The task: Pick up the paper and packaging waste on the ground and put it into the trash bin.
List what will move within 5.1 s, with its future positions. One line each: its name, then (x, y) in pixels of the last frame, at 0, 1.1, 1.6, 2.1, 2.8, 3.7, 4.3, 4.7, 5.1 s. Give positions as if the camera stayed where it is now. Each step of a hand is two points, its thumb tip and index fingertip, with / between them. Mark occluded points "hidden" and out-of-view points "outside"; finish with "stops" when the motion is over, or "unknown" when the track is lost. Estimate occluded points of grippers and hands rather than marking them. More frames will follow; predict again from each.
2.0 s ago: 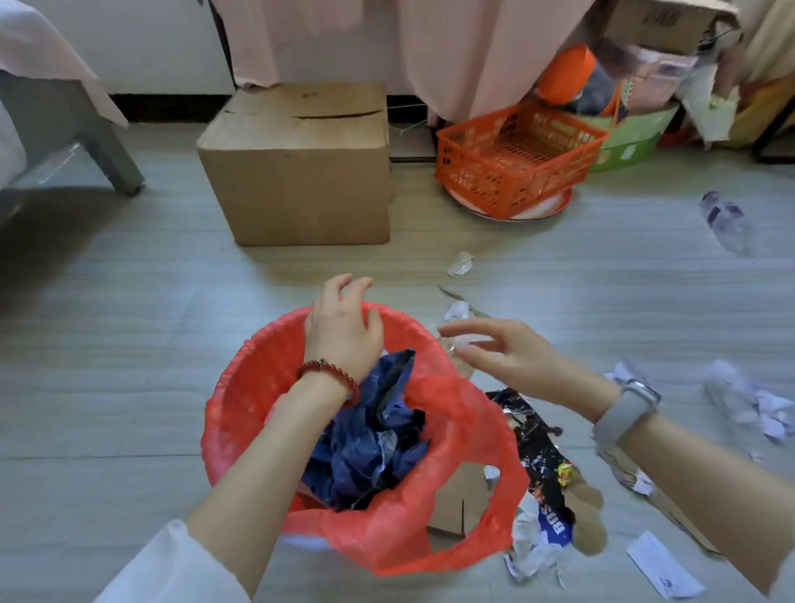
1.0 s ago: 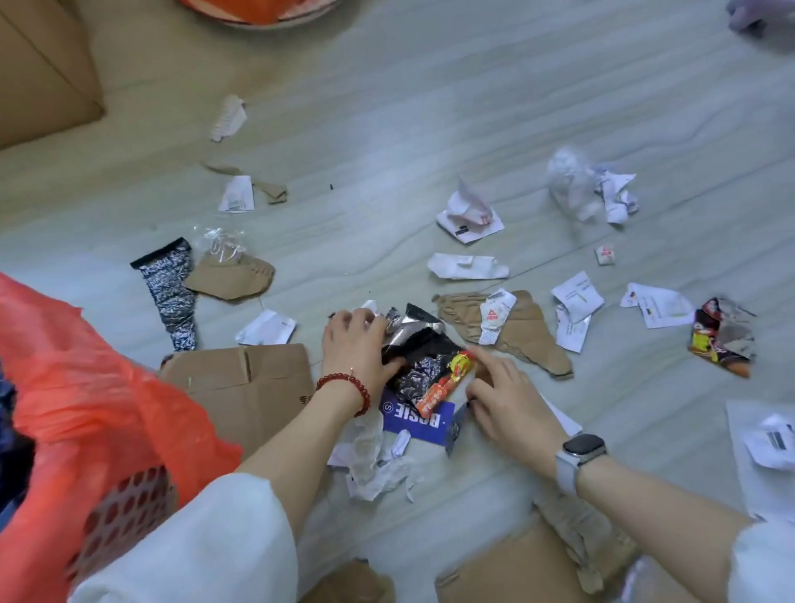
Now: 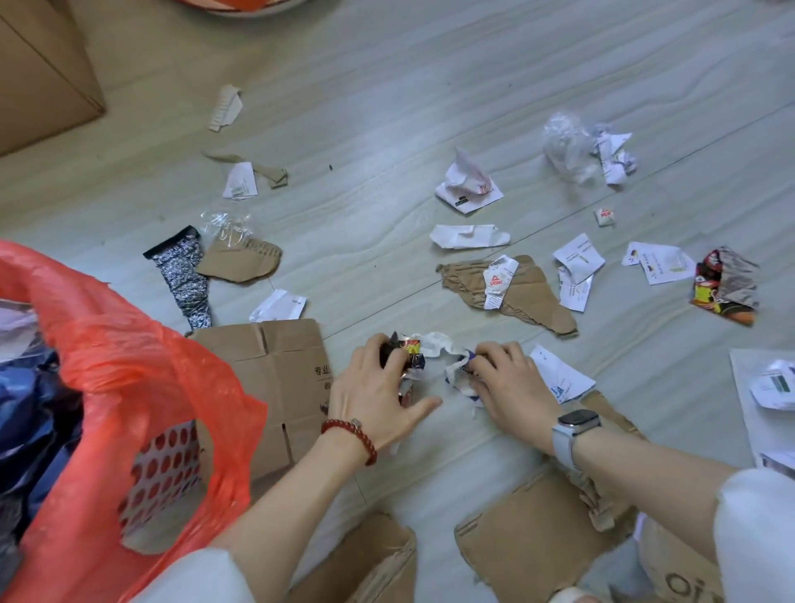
black and orange snack wrapper: (404, 356) (402, 373) (430, 340) (428, 327) outside outside outside outside outside
blue package card: (470, 370) hidden (595, 405) (586, 429) (430, 248) hidden hidden hidden hidden
crumpled white tissue: (445, 358) (446, 353) (549, 349) (542, 340) (340, 49) outside stops
flat white paper slip: (562, 374) (562, 374) (562, 374) (545, 375) (355, 158) hidden hidden hidden hidden
left hand: (436, 389)/(406, 355) (402, 408)/(409, 369) (436, 371)/(437, 337) (431, 363)/(438, 323) (184, 65)/outside outside outside (100, 513)/(26, 387) (31, 535)/(11, 375)
right hand: (473, 396)/(472, 374) (499, 385)/(462, 356) (573, 369)/(562, 344) (557, 370)/(569, 358) (373, 147)/(381, 123) outside outside (106, 495)/(45, 371) (53, 498)/(12, 392)

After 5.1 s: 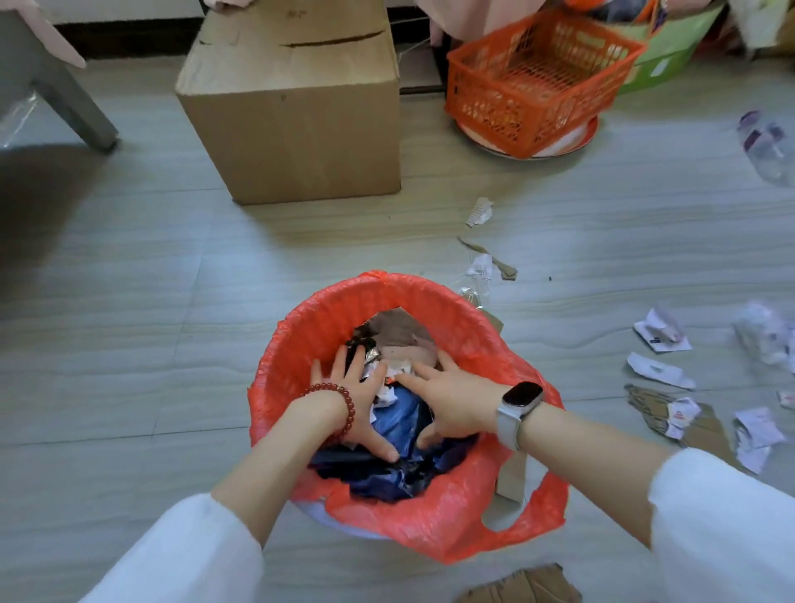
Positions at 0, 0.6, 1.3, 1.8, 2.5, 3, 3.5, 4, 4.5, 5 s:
black and orange snack wrapper: (370, 361) (474, 432) hidden hidden hidden hidden hidden hidden hidden hidden
torn cardboard with Oi logo: outside outside outside outside (744, 593) stops
left hand: (397, 458)/(384, 354) outside outside outside outside outside outside outside outside outside
right hand: (413, 441)/(392, 366) outside outside outside outside outside outside outside outside outside

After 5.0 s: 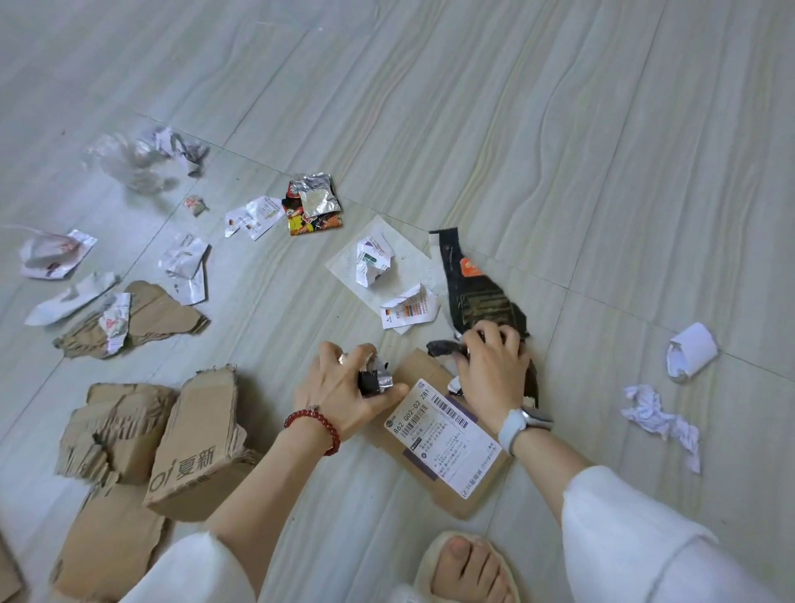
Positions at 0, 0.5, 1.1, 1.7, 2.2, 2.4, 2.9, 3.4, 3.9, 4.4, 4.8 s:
torn silver foil wrapper: (373, 375) (392, 361) (502, 349) (458, 317) (435, 324) (426, 327) outside hidden outside outside hidden
large black foil bag: (482, 305) (515, 337) (620, 418) (648, 350) (582, 346) (522, 338) (141, 282) hidden outside outside outside
small dark wrapper scrap: (445, 348) (551, 357) (715, 415) hidden hidden hidden hidden hidden hidden hidden hidden
twisted white paper: (663, 423) (663, 423) (685, 432) (680, 337) (598, 326) (542, 313) (126, 168) hidden hidden hidden hidden
curled white paper: (691, 351) (691, 351) (691, 351) (702, 335) hidden hidden hidden hidden hidden hidden hidden
left hand: (405, 384)/(377, 353) (396, 358)/(393, 356) (490, 355)/(504, 324) (447, 319)/(455, 287) (411, 326)/(433, 281) (409, 327)/(419, 311) outside outside outside outside outside
right hand: (457, 361)/(463, 349) (521, 354)/(509, 350) (631, 427)/(645, 425) (675, 349)/(681, 339) (601, 354)/(602, 340) (546, 338)/(546, 325) (162, 187)/(158, 185) unknown

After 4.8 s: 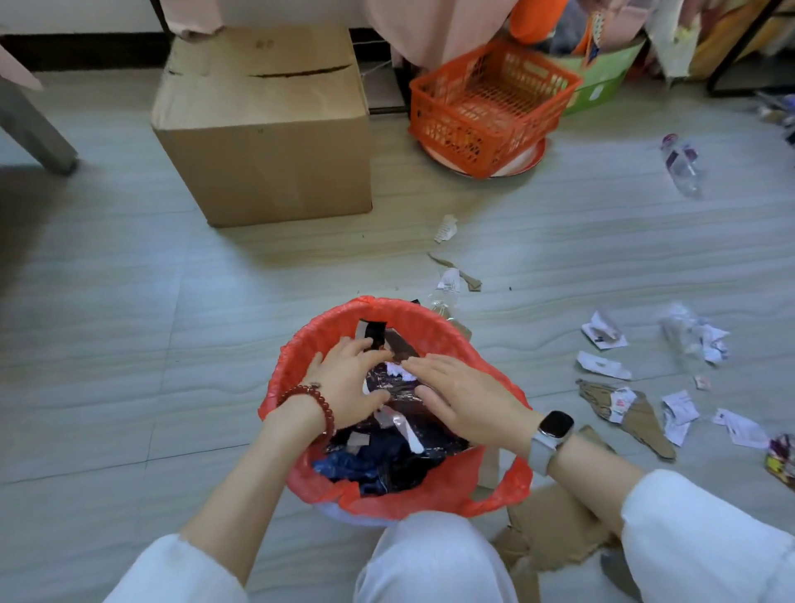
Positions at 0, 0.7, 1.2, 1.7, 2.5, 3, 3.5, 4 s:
large black foil bag: (395, 392) (378, 407) (413, 416) stops
translucent plastic sleeve with paper wad: outside outside outside outside outside (779, 510) (718, 442) (653, 418)
red and yellow foil packet: (781, 458) (781, 458) (781, 458) (781, 458) (781, 458) (781, 458) (775, 449) (728, 414)
white printed leaflet scrap: (742, 429) (742, 429) (742, 429) (742, 429) (742, 429) (742, 429) (742, 429) (714, 416)
left hand: (391, 387)/(393, 341) (385, 444)/(355, 378) (481, 333)/(478, 310) (716, 442)/(711, 426) (786, 527)/(789, 503) (755, 493)/(753, 492) (694, 439)/(711, 422) (645, 418)/(633, 419)
right hand: (414, 386)/(400, 359) (395, 410)/(393, 370) (524, 355)/(506, 349) outside/(791, 498) outside outside/(785, 501) (759, 455)/(769, 437) (723, 426)/(718, 407)

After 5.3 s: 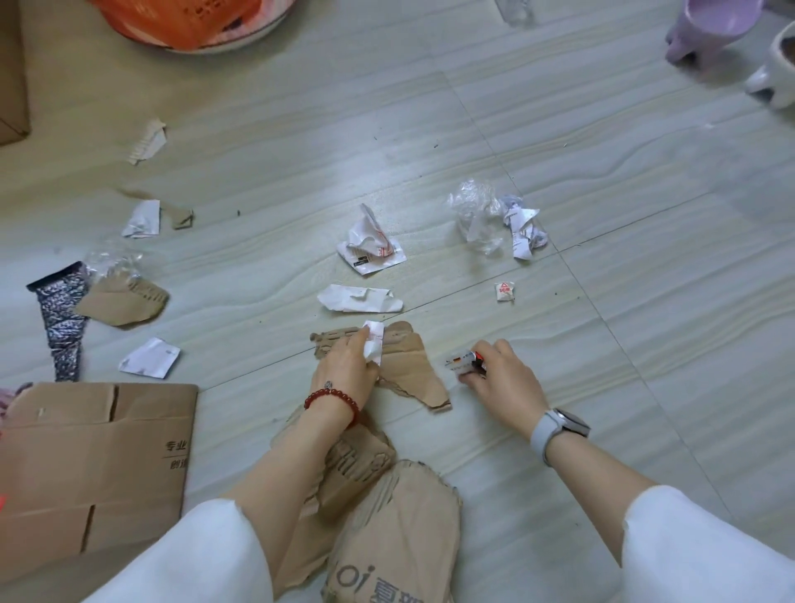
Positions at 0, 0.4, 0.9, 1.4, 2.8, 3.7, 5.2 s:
translucent plastic sleeve with paper wad: (370, 353) (344, 363) outside outside outside outside outside
red and yellow foil packet: (475, 362) (469, 358) (170, 245) outside outside stops
white printed leaflet scrap: (460, 363) (446, 355) (27, 149) hidden hidden hidden hidden
white paper with red print: (374, 336) (362, 345) outside hidden hidden hidden hidden
long folded white paper: (360, 298) (360, 298) (360, 298) (360, 298) (360, 298) (360, 298) (381, 231)
crumpled white and pink paper: (370, 244) (370, 244) (370, 244) (370, 244) (370, 244) (370, 244) (394, 249)
left hand: (370, 360)/(366, 325) (351, 355)/(346, 351) outside outside outside outside (389, 274)/(396, 248)
right hand: (463, 370)/(472, 360) (442, 368)/(453, 363) (61, 201)/(78, 190) outside outside (71, 132)/(52, 137) (466, 259)/(464, 230)

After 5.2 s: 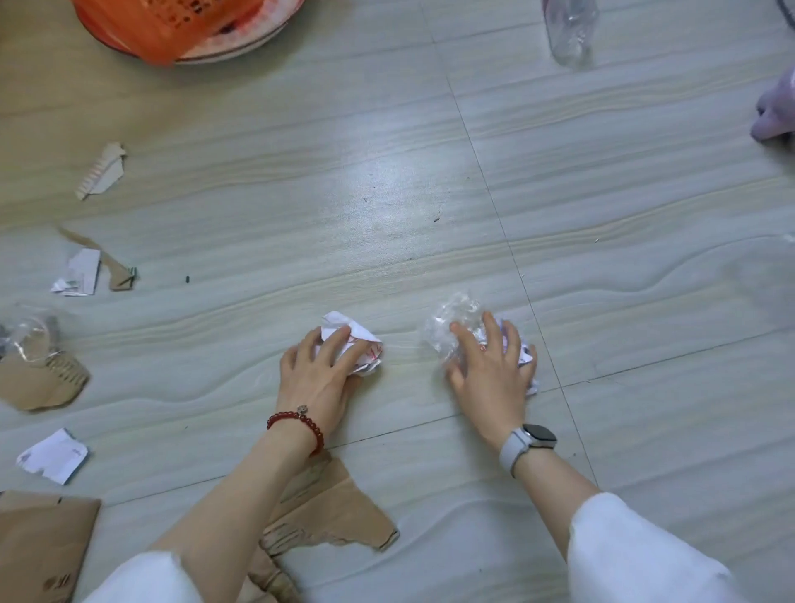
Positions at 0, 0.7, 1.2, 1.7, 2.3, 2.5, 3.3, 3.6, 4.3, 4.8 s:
long folded white paper: (348, 327) (209, 306) outside outside hidden hidden hidden hidden hidden hidden
crumpled white and pink paper: (360, 352) (195, 335) outside outside outside outside hidden hidden hidden hidden
crumpled clear plastic bag: (452, 323) (307, 314) outside outside outside outside stops
crumpled white receipt: (519, 356) (160, 380) outside outside outside outside stops
small folded white slip: (52, 455) (52, 455) (52, 455) (52, 455) (52, 455) (52, 455) (62, 448) (88, 449) (3, 387) outside
small clear plastic wrapper: (31, 333) (31, 333) (31, 333) (31, 333) (31, 333) (31, 334) (30, 337) (27, 341) (69, 321) (98, 307)
thin cardboard strip: (106, 261) (106, 261) (106, 261) (106, 261) (106, 261) (106, 261) (106, 261) (106, 261) (67, 247) (119, 335)
left hand: (350, 382)/(363, 351) (186, 311)/(205, 300) outside outside outside outside (40, 441)/(30, 421) (50, 448)/(49, 432) outside outside
right hand: (449, 371)/(452, 333) (351, 338)/(331, 320) outside outside outside outside (41, 343)/(30, 327) (31, 356)/outside (92, 291)/(85, 280) (87, 302)/(75, 297)

